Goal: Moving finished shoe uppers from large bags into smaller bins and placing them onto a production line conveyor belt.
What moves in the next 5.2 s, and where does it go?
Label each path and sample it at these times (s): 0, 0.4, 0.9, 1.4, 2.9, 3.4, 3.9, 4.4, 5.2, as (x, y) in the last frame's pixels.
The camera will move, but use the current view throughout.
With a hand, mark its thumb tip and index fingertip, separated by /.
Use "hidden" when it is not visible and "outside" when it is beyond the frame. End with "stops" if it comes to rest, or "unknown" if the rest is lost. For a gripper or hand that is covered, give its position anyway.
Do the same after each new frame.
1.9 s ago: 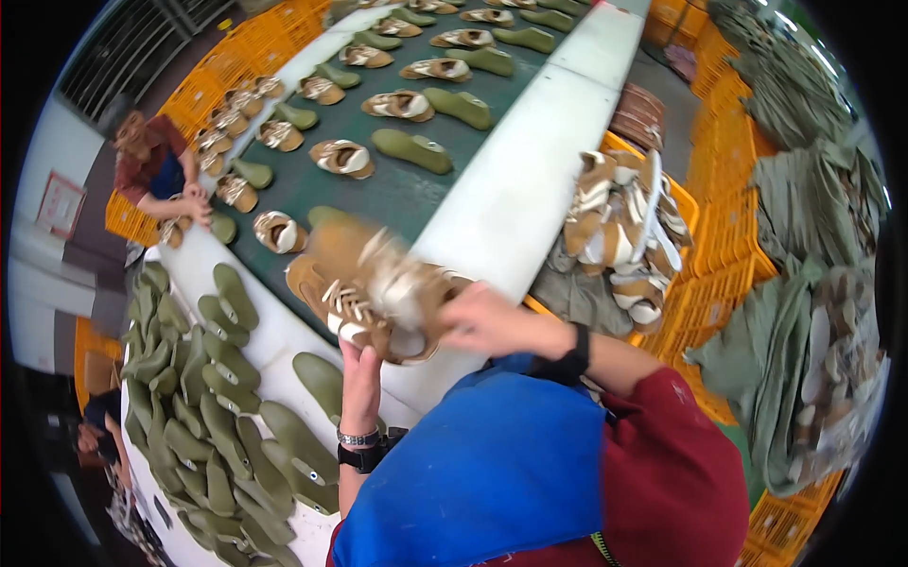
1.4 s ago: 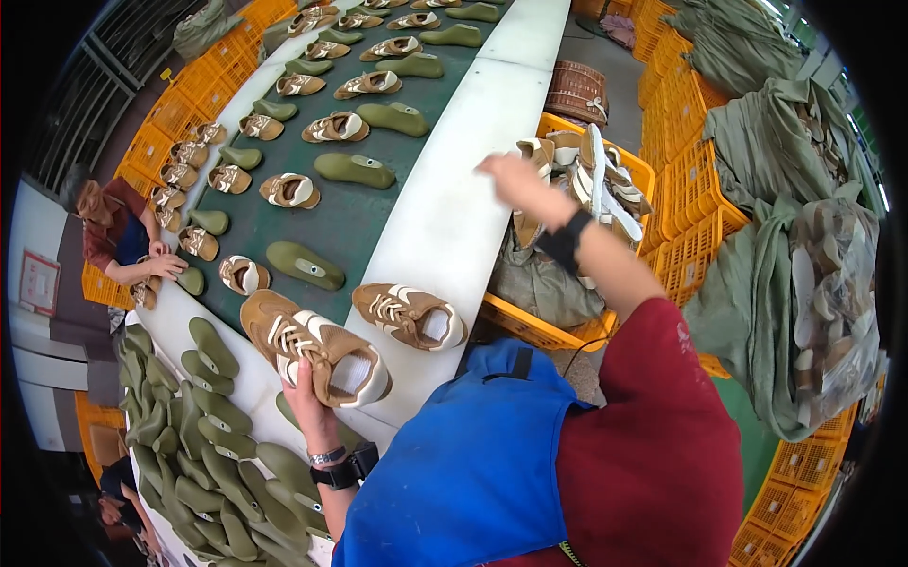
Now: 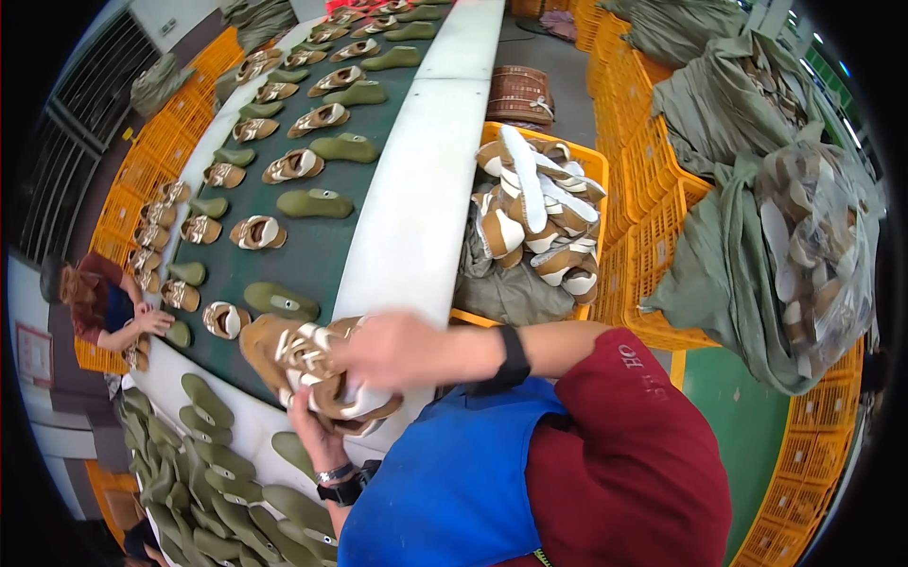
bunch of brown and white shoe uppers: (315, 371) (300, 367) (352, 343) (317, 364) (118, 453) (167, 418) stops
brown and white shoe upper: (499, 231) (499, 231) (499, 231) (514, 233) (352, 316) (330, 321) (345, 317) stops
green shoe last: (292, 451) (292, 451) (292, 451) (292, 451) (292, 451) (292, 451) (292, 451) (285, 447) (277, 357)
left hand: (302, 391)/(301, 375) (275, 393)/(286, 371) (307, 359)/(330, 323) (308, 373)/(321, 347) (138, 462)/(121, 466) (177, 427)/(167, 422) (301, 520)/(275, 506) (334, 514)/(315, 507) (329, 487)/(304, 484)
right hand: (367, 355)/(357, 337) (527, 202)/(543, 184) (437, 327)/(402, 322) (542, 225)/(530, 220) (375, 330)/(370, 326) (350, 355)/(340, 351) (360, 467)/(340, 455) (325, 458)/(319, 454) (371, 336)/(358, 335)

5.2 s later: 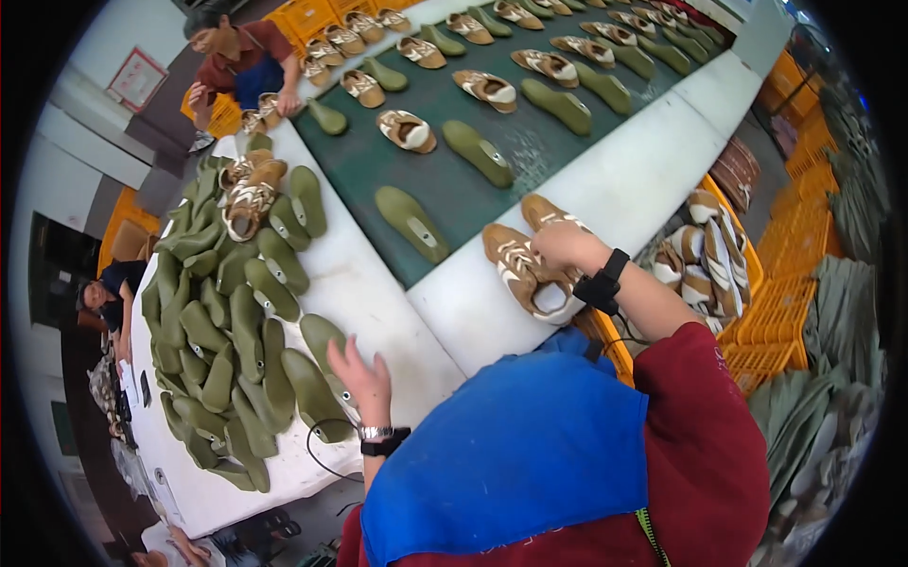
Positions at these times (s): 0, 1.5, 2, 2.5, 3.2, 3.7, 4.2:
brown and white shoe upper: (528, 272) (440, 262) (426, 291) (359, 197) (364, 179) stops
brown and white shoe upper: (553, 220) (553, 220) (569, 244) (567, 239) (558, 230) stops
brown and white shoe upper: hidden hidden hidden hidden hidden (720, 259) (704, 240)
left hand: (380, 358)/(359, 340) (416, 266)/(413, 252) (444, 342)/(423, 319) (378, 226)/(362, 218) (330, 351)/(310, 331) (355, 378)/(330, 357) (431, 299)/(420, 269)
right hand: (538, 260)/(524, 251) (531, 250)/(529, 225) (604, 299)/(604, 271) (598, 296)/(602, 272) (587, 281)/(594, 250) (715, 294)/(732, 274) (722, 272)/(720, 259)

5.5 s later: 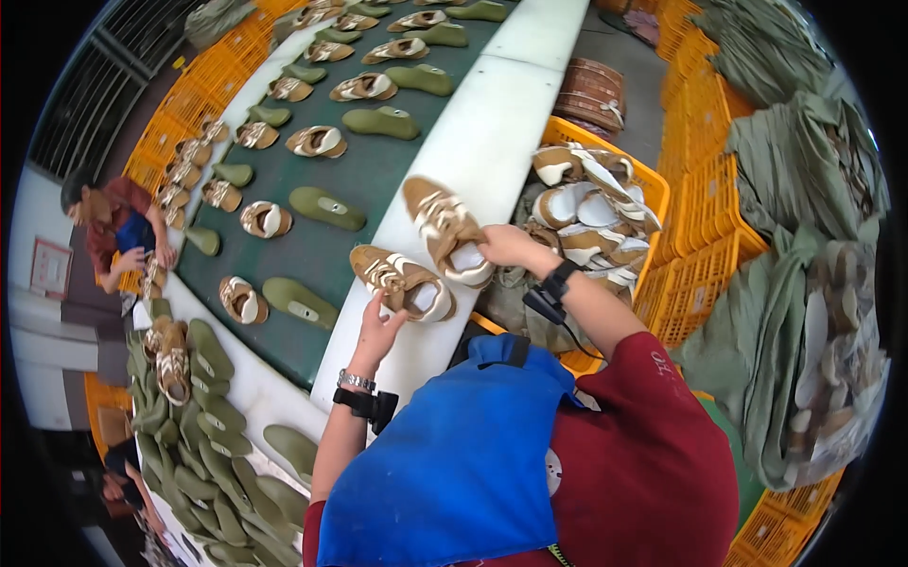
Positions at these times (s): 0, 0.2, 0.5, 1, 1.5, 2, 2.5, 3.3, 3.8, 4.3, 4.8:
brown and white shoe upper: (402, 283) (402, 286) (405, 289) (393, 301) stops
brown and white shoe upper: (448, 231) (435, 258) stops
brown and white shoe upper: hidden hidden (547, 216) (548, 208) (488, 168) (443, 227) stops
brown and white shoe upper: hidden hidden hidden hidden hidden (566, 177) (553, 153) (350, 305) (329, 329) (367, 353) (367, 353)
brown and white shoe upper: hidden hidden hidden hidden hidden hidden hidden hidden hidden (591, 248) (397, 268)
left hand: (400, 313)/(380, 289) (407, 324)/(389, 295) (404, 331)/(389, 302) (401, 338)/(387, 315) (402, 341)/(391, 321) (395, 355)/(388, 339) (386, 328)/(382, 312) (318, 312)/(351, 290) (310, 328)/(315, 312) (334, 355)/(318, 348) (358, 323)/(330, 283)
right hand: (473, 252)/(479, 253) (485, 235)/(491, 228) (533, 221)/(531, 204) (539, 218)/(533, 186) (549, 172)/(536, 175) (598, 190)/(608, 174) (582, 158)/(571, 156) (394, 313)/(374, 283) (404, 302)/(394, 281) (564, 250)/(560, 216) (489, 197)/(467, 191)

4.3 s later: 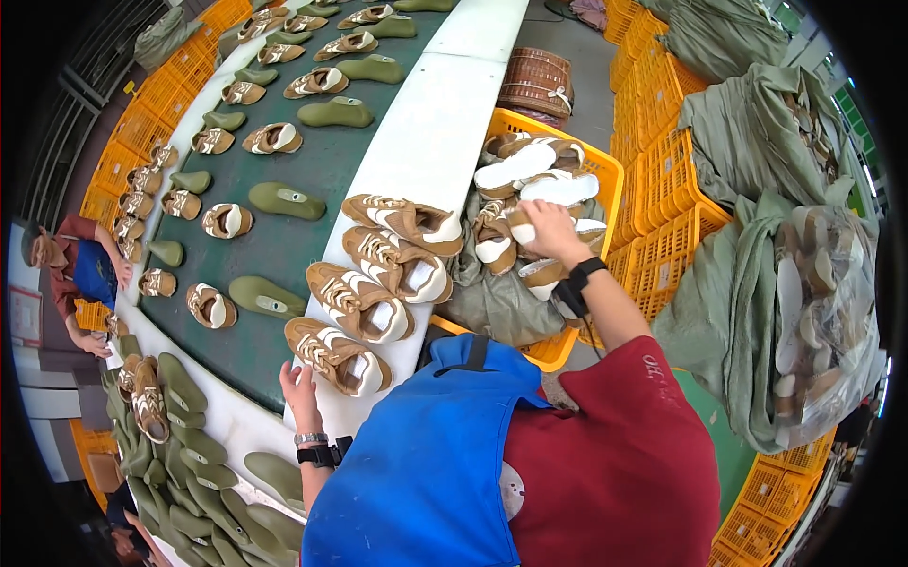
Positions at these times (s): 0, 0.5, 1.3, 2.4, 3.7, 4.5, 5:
brown and white shoe upper: (556, 231) (368, 263) (330, 339) (374, 176) (409, 198) stops
bunch of brown and white shoe uppers: hidden hidden hidden hidden (492, 167) (290, 357) (277, 367)
left hand: (305, 368)/(287, 363) (324, 333)/(291, 293) (299, 387)/(270, 371) (304, 387)/(306, 378) (332, 350)/(336, 339) (257, 389)/(274, 361) (264, 401)/(260, 369)
right hand: (529, 236)/(522, 202) (451, 186)/(426, 182) (376, 300)/(353, 257) (399, 182)/(397, 167) (480, 206)/(509, 164) (552, 254)/(558, 255) (556, 296)/(522, 266)

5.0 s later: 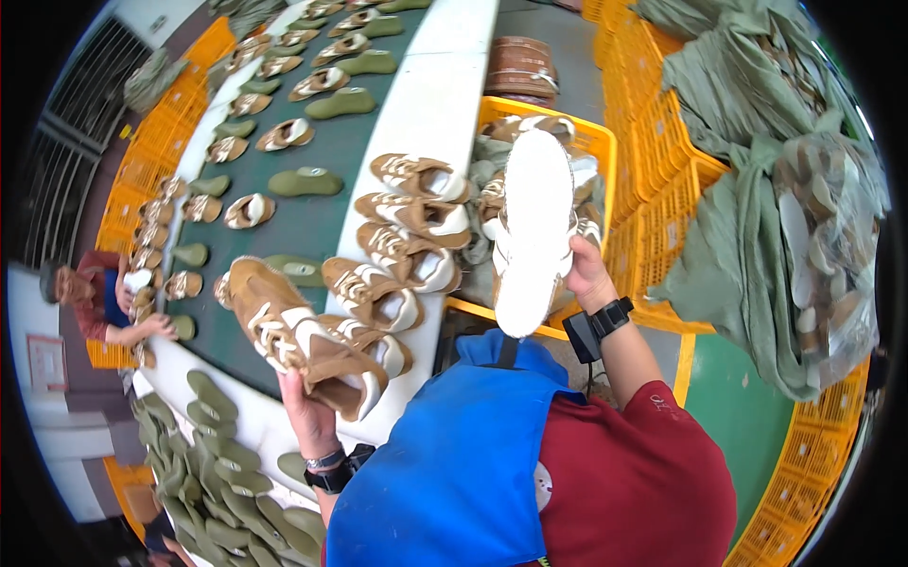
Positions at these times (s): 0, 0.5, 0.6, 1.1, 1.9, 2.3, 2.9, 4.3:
bunch of brown and white shoe uppers: (302, 337) (308, 354) (323, 361) (311, 382) (333, 394) (329, 399) (314, 417) (311, 424)
left hand: (289, 371)/(286, 343) (318, 382)/(314, 353) (315, 382)/(315, 358) (292, 405)/(295, 382) (343, 415)/(324, 389) (340, 412)/(329, 385) (304, 432)/(302, 414) (343, 457)/(294, 421)
right hand: (571, 237)/(536, 218) (346, 403)/(314, 363) (357, 403)/(329, 374) (505, 247)/(507, 234) (404, 468)/(381, 436) (404, 467)/(371, 452) (577, 279)/(588, 262) (345, 451)/(330, 417)

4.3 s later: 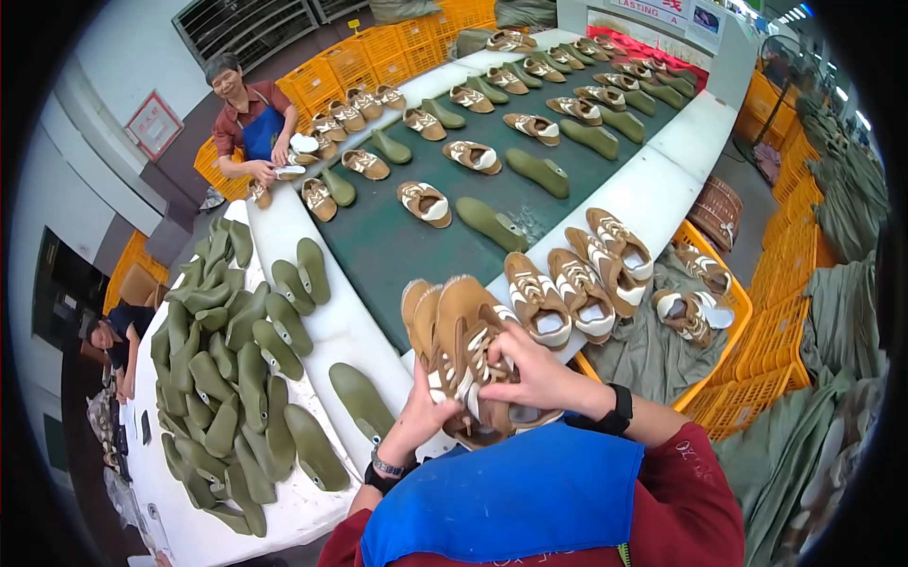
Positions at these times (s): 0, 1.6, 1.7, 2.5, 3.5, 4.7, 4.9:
bunch of brown and white shoe uppers: (463, 354) (444, 299) (456, 302) (417, 377) (406, 388) (414, 387) (417, 383)
brown and white shoe upper: hidden hidden hidden (695, 306) (695, 306) (675, 317) (674, 322)
left hand: (465, 400)/(431, 343) (427, 303)/(431, 297) (428, 308)/(428, 301) (421, 383)/(366, 368) (426, 369)/(385, 357) stops
right hand: (484, 394)/(496, 359) (693, 273)/(662, 249) (663, 301)/(640, 269) (451, 388)/(433, 355) (450, 398)/(445, 384) (689, 319)/(696, 305) (681, 335)/(689, 321)

